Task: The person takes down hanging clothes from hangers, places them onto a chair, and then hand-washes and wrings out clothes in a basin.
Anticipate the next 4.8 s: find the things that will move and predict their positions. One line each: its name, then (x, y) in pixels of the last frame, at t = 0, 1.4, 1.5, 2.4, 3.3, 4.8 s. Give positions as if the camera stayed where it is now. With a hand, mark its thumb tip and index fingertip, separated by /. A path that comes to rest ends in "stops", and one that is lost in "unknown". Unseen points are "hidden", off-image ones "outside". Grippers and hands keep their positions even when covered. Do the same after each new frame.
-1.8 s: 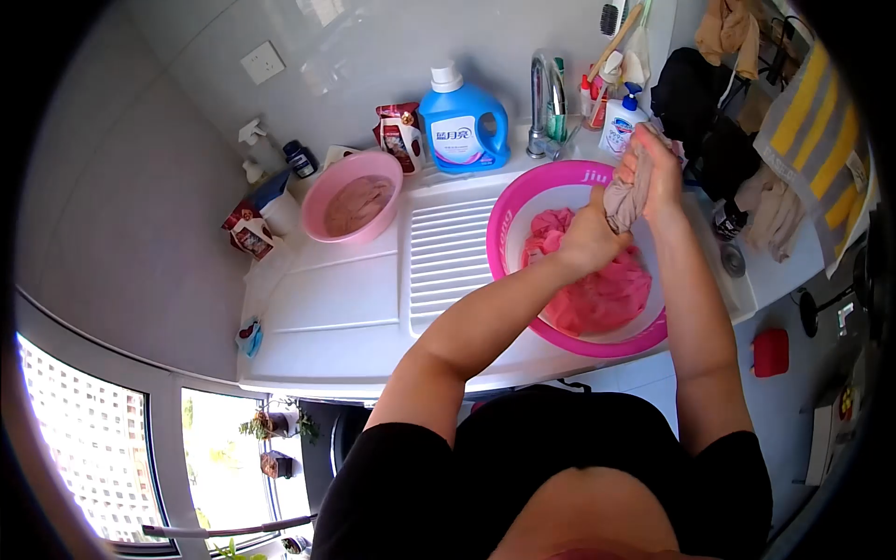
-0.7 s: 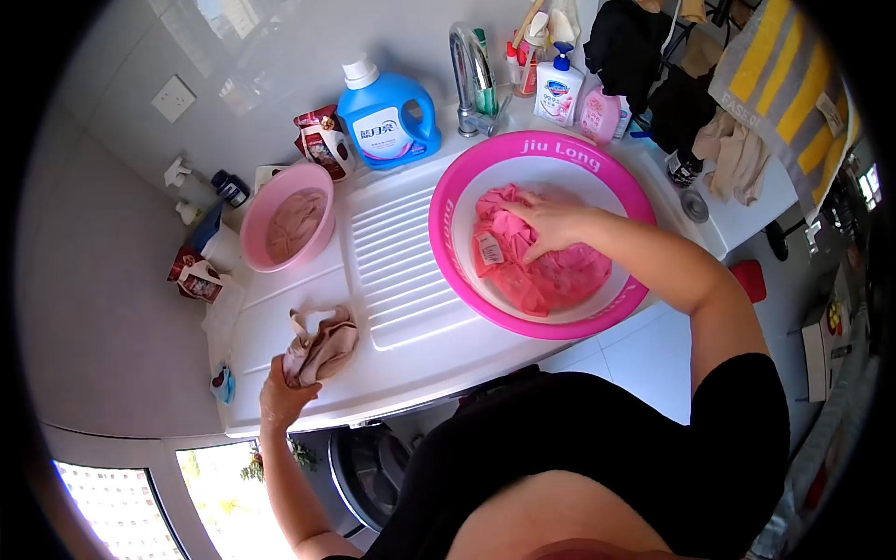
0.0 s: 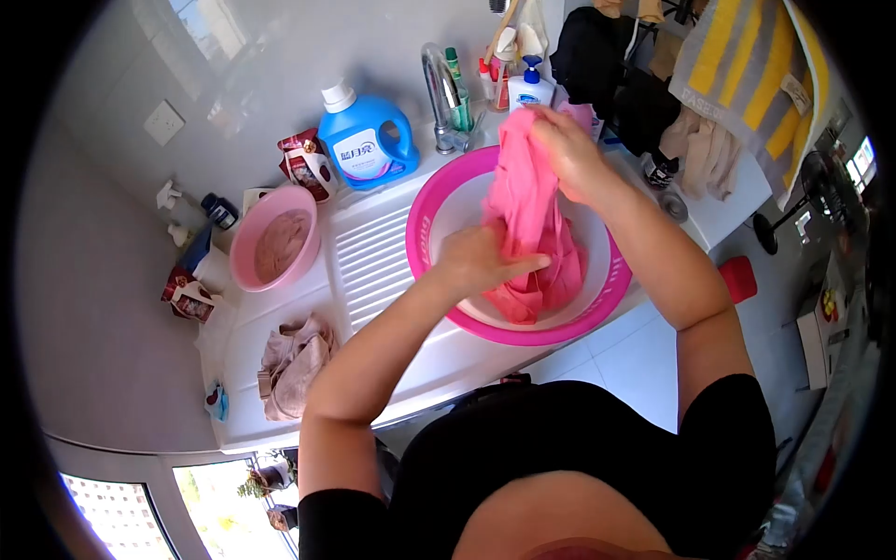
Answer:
bright pink shirt: (529, 224) (503, 261) (508, 260) (499, 247) (540, 230) (547, 240)
left hand: (527, 265)/(500, 237) (456, 210)/(442, 201) (462, 211)/(441, 201) (453, 198)/(468, 204) (513, 245)/(482, 231) (458, 258)/(452, 233)
right hand: (526, 120)/(505, 118) (551, 259)/(548, 243) (546, 239)/(550, 235) (557, 170)/(551, 173) (511, 168)/(504, 171) (618, 176)/(623, 165)

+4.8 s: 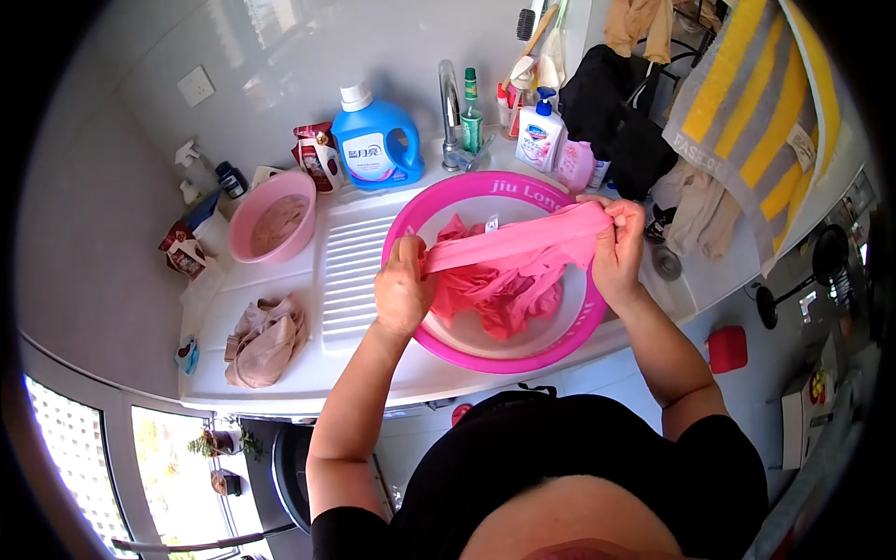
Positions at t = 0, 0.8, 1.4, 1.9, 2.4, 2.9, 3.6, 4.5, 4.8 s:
bright pink shirt: (504, 269) (500, 254) (532, 265) (518, 265) (499, 259) (496, 300) (507, 294) (509, 296) (496, 286)
left hand: (425, 271)/(423, 246) (521, 179)/(516, 171) (446, 255)/(444, 246) (414, 250)/(425, 241) (434, 224)/(436, 222) (469, 254)/(459, 251) (470, 192)/(487, 194) (466, 200)/(487, 201) (441, 204)/(452, 216)
right hand: (597, 218)/(603, 208) (523, 254)/(527, 244) (621, 215)/(615, 222) (623, 180)/(627, 186) (551, 170)/(546, 175) (493, 253)/(495, 240) (470, 183)/(482, 201) (472, 183)/(485, 209) (496, 233)/(513, 221)

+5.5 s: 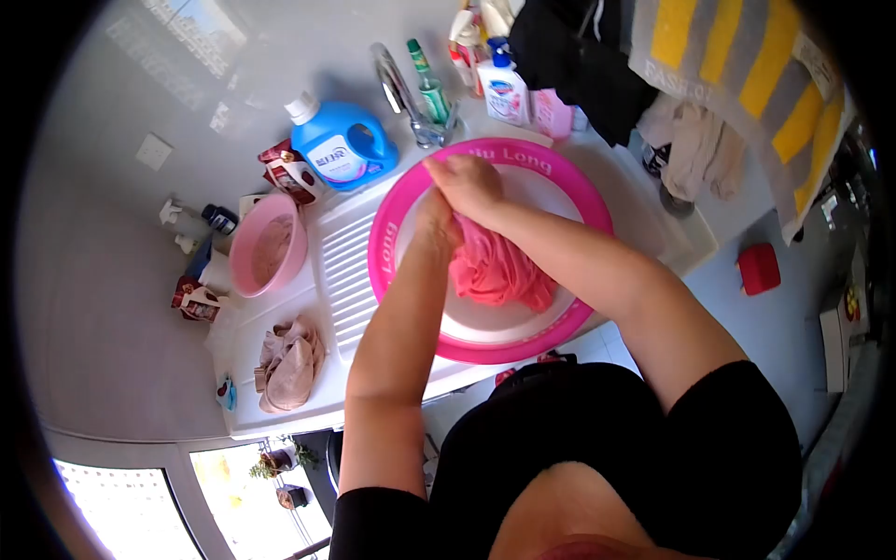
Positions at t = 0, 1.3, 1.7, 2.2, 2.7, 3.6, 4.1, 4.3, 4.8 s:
bright pink shirt: (496, 266) (511, 255) (498, 240) (479, 257) (452, 263) (430, 258) (419, 246) (464, 212) (493, 254)
left hand: (439, 172)/(461, 173) (432, 176)/(460, 167) (436, 166)/(455, 174) (388, 223)/(397, 209) (356, 235)/(379, 214) (488, 216)/(499, 201) (463, 172)/(480, 158) (474, 138)/(491, 127) (448, 179)/(469, 181)
right hand: (420, 170)/(445, 183) (428, 175)/(450, 174) (462, 135)/(469, 139) (538, 293)/(534, 280) (492, 221)/(493, 217) (397, 152)/(379, 175) (414, 94)/(402, 132) (488, 81)/(469, 101) (520, 152)/(523, 144)

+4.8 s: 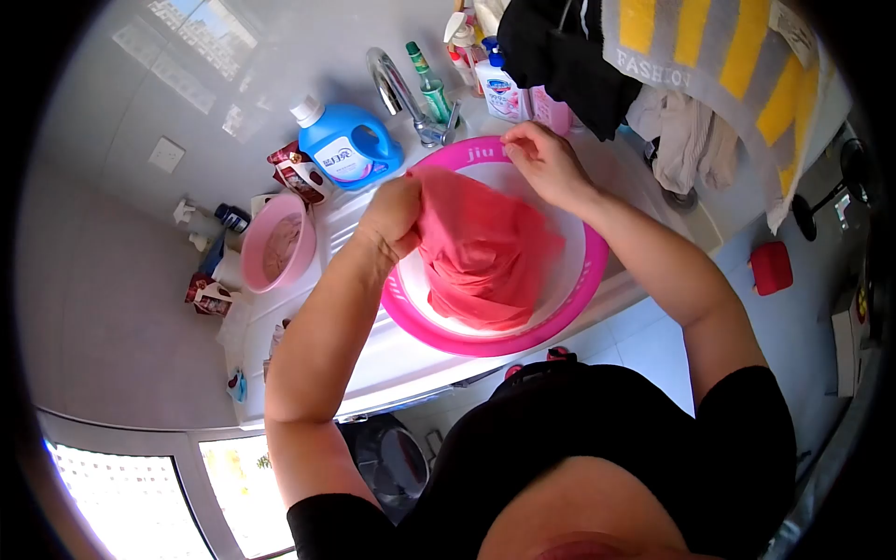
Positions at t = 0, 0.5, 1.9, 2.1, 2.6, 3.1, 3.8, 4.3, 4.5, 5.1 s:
bright pink shirt: (483, 249) (455, 201) (431, 231) (446, 237) (471, 206) (435, 238) (439, 206) (496, 237) (493, 242) (506, 244)
left hand: (438, 176)/(459, 178) (357, 102)/(363, 93) (330, 131)/(349, 135) (363, 188)/(361, 199) (402, 244)/(400, 227) (269, 192)/(295, 177) (291, 103)/(330, 92) (419, 185)/(454, 186) (417, 192)/(474, 183) (446, 160)/(475, 155)
right hand: (511, 149)/(515, 141) (485, 153)/(477, 161) (464, 256)/(487, 244) (510, 154)/(506, 155) outside (566, 189)/(560, 162) outside/(458, 6) (456, 145)/(440, 114) (432, 261)/(433, 230) (456, 161)/(464, 151)

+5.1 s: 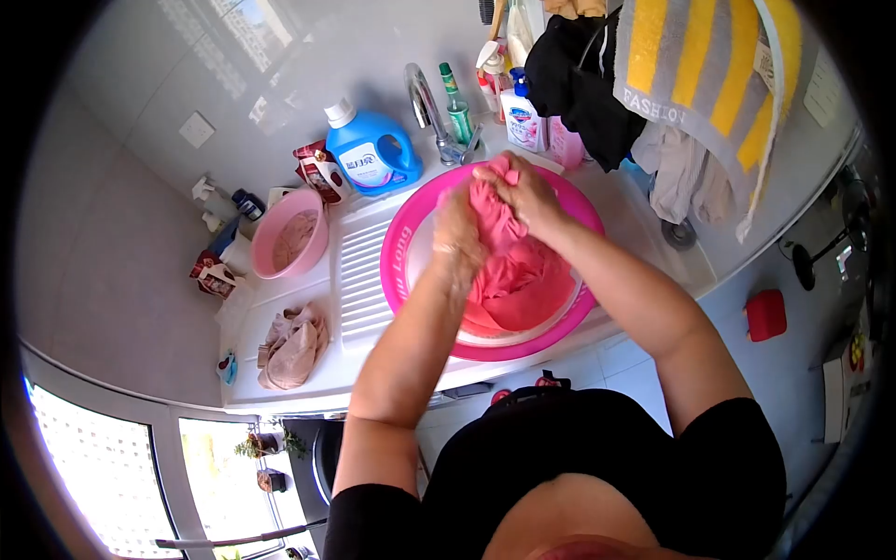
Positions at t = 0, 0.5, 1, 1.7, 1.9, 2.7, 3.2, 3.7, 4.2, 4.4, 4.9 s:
bright pink shirt: (511, 259) (495, 242) (476, 259) (510, 247) (484, 243) (492, 248) (482, 277) (494, 277) (493, 208) (508, 212) (470, 211)
left hand: (466, 175)/(493, 174) (435, 197)/(493, 202) (458, 209)/(479, 201) (452, 184)/(475, 202) (438, 205)/(494, 216) (442, 209)/(456, 195) (439, 209)/(469, 212) (448, 204)/(469, 208) (410, 170)/(429, 184) (427, 190)/(430, 202) (387, 141)/(416, 141)
right hand: (475, 176)/(483, 170) (480, 199)/(471, 174) (457, 231)/(467, 223) (507, 221)/(486, 183) (488, 221)/(457, 190) (497, 203)/(488, 217) (459, 241)/(454, 223) (453, 217)/(453, 212) (554, 117)/(524, 119) (557, 103)/(519, 102) (510, 168)/(475, 140)

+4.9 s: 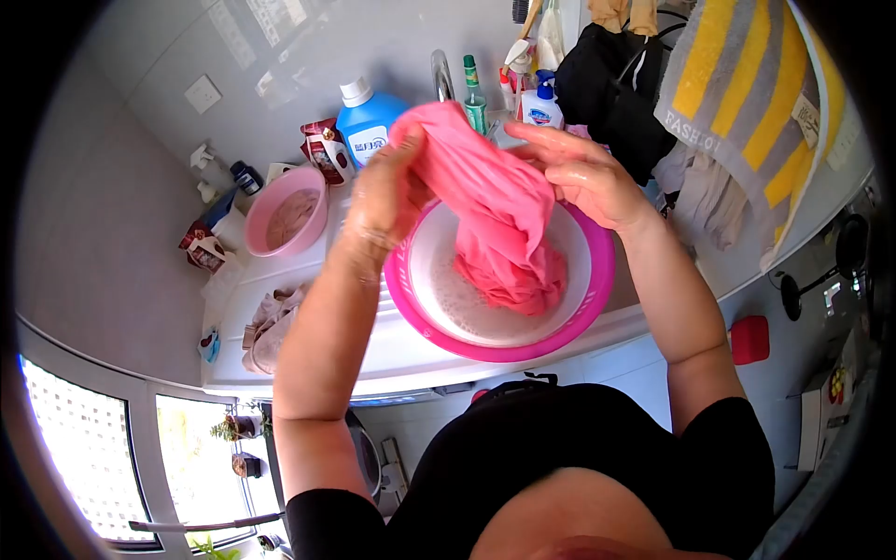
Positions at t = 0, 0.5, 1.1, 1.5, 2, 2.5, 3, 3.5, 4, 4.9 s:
bright pink shirt: (497, 207) (448, 204) (488, 166) (508, 162) (502, 172) (492, 194) (494, 224) (457, 217) (467, 239) (474, 257)
left hand: (420, 124)/(448, 128) (347, 80)/(371, 90) (323, 142)/(333, 133) (382, 171)/(380, 171) (365, 184)/(376, 172) (341, 217)/(339, 209) (488, 153)/(488, 137) (387, 130)/(417, 119) (382, 191)/(402, 187) (440, 182)/(454, 183)
right hand: (544, 170)/(510, 136) (506, 209)/(497, 205) (612, 45)/(583, 46) (607, 17)/(583, 26) (593, 39)/(574, 47) (600, 71)/(586, 63) (519, 109)/(506, 95) (493, 236)/(507, 219) (539, 138)/(542, 144) (497, 210)/(478, 189)

